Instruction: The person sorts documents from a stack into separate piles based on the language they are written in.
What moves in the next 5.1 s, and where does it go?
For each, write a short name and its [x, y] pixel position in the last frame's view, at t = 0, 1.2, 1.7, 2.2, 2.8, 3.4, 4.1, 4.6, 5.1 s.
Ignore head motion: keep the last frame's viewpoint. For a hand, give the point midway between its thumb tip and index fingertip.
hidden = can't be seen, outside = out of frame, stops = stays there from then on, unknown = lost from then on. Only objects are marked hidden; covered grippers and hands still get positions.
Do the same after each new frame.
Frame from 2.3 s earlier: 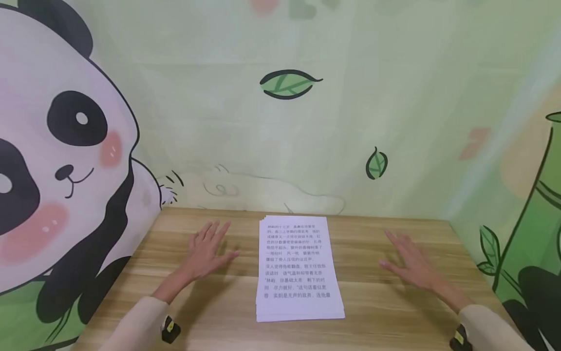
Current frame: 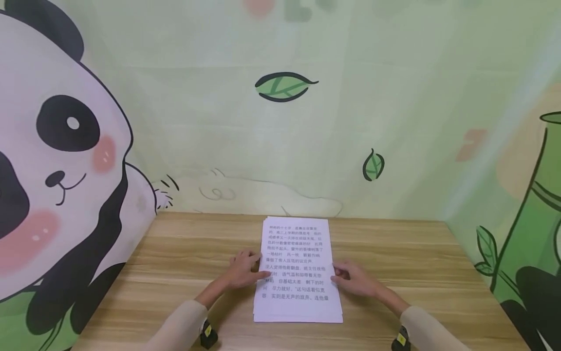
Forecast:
white sheet with Chinese text: [297, 267] [297, 266] [297, 267] [301, 267] [301, 265] [296, 261] [274, 260] [249, 258] [223, 257]
left hand: [265, 257] [260, 255] [261, 257] [264, 259] [264, 255] [257, 251] [236, 250] [213, 248] [190, 252]
right hand: [324, 265] [326, 259] [327, 262] [330, 261] [330, 259] [328, 256] [309, 258] [285, 255] [262, 253]

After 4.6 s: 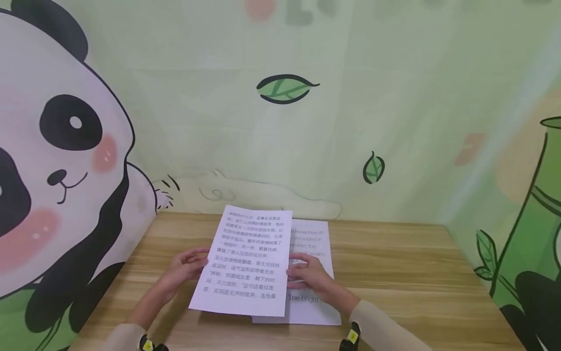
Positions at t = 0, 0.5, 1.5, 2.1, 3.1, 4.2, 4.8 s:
white sheet with Chinese text: [248, 258] [223, 257] [208, 263] [210, 256] stops
white sheet with English text: [307, 269] [307, 269] [307, 269] [307, 269] [307, 269] [291, 267] [299, 264]
left hand: [213, 248] [190, 252] [175, 254] [174, 247] [254, 270] [258, 267] [262, 272]
right hand: [284, 257] [261, 254] [242, 261] [259, 251] [332, 263] [325, 270] [332, 269]

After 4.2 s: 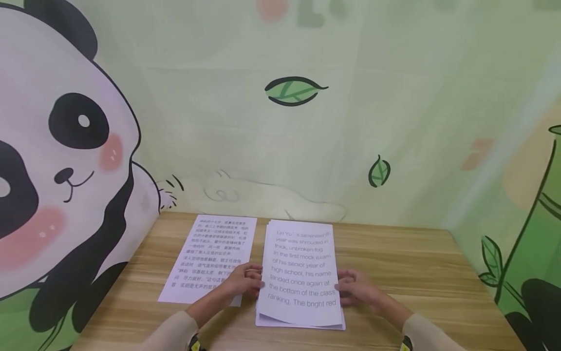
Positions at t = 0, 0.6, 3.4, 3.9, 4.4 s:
white sheet with English text: [301, 271] [307, 268] [398, 276] stops
left hand: [261, 269] [266, 274] [351, 275] [319, 264] [272, 269]
right hand: [328, 273] [336, 272] [420, 278] [411, 274] [371, 272]

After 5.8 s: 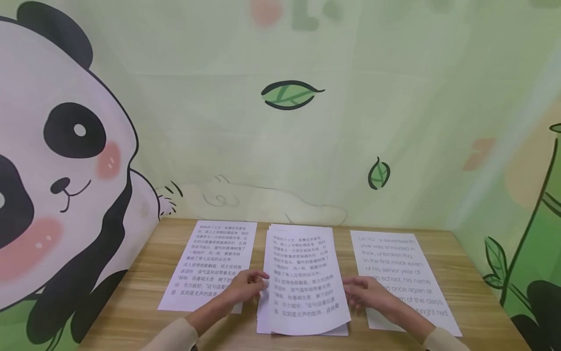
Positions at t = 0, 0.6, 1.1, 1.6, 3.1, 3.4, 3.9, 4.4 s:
white sheet with Chinese text: [304, 277] [304, 276] [304, 270] [302, 268] [243, 261] [227, 261] [215, 264] [214, 263]
left hand: [266, 274] [266, 279] [264, 277] [262, 275] [208, 267] [194, 264] [182, 264] [174, 260]
right hand: [334, 276] [334, 282] [335, 277] [333, 276] [277, 268] [262, 266] [250, 269] [253, 272]

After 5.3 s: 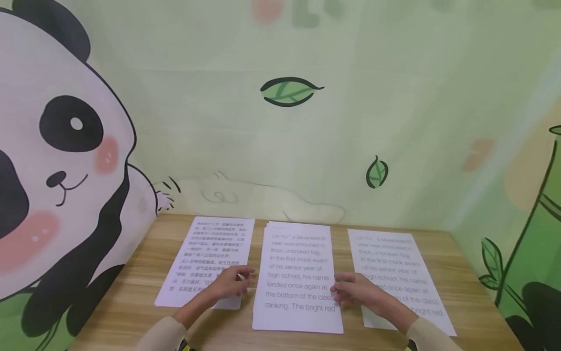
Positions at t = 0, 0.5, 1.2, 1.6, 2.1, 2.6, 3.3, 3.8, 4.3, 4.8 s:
white sheet with English text: [298, 275] [300, 275] [301, 276] [302, 275] [301, 274] [302, 263] [310, 258] [323, 258] [345, 259] [383, 268]
left hand: [253, 270] [262, 279] [263, 278] [264, 267] [263, 269] [263, 264] [268, 263] [281, 263] [303, 263] [338, 269]
right hand: [326, 273] [329, 277] [330, 276] [331, 271] [328, 274] [333, 268] [340, 265] [352, 265] [375, 266] [409, 272]

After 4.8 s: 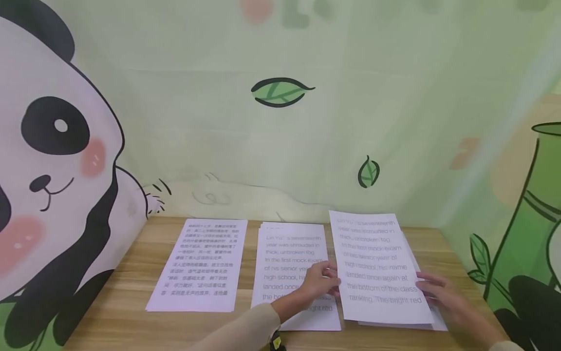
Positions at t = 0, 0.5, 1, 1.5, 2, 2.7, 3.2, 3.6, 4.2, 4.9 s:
white sheet with English text: [376, 266] [394, 273] [393, 276] stops
left hand: [332, 268] [350, 272] [348, 272] [342, 274] [304, 266] [251, 266] [256, 276] [257, 274] stops
right hand: [401, 269] [416, 272] [416, 275] [416, 278] [400, 271] [352, 269] [330, 278] stops

